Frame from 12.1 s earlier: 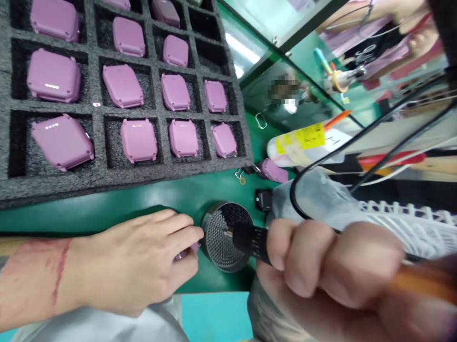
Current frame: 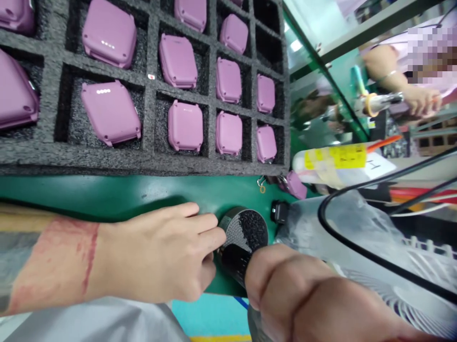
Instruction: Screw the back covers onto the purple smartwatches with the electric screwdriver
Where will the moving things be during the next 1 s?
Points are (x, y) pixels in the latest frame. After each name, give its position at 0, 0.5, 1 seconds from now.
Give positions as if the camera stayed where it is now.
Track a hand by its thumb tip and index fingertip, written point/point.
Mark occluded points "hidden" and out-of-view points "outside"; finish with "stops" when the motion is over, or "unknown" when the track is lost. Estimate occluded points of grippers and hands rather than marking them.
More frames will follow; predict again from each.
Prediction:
left hand: (204, 260)/(184, 266) (205, 290)/(220, 251) (219, 283)/(231, 241)

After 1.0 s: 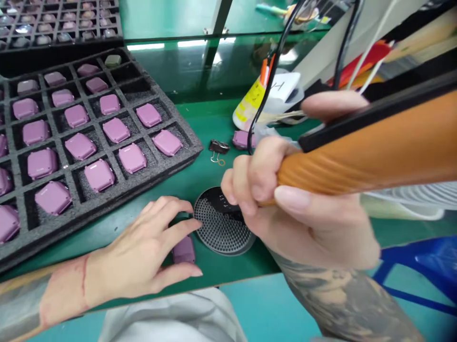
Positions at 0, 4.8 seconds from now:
orange and black electric screwdriver: (343, 161) (255, 168)
left hand: (201, 268)/(202, 226) (155, 251)/(177, 234)
right hand: (260, 189)/(303, 127) (206, 174)/(234, 149)

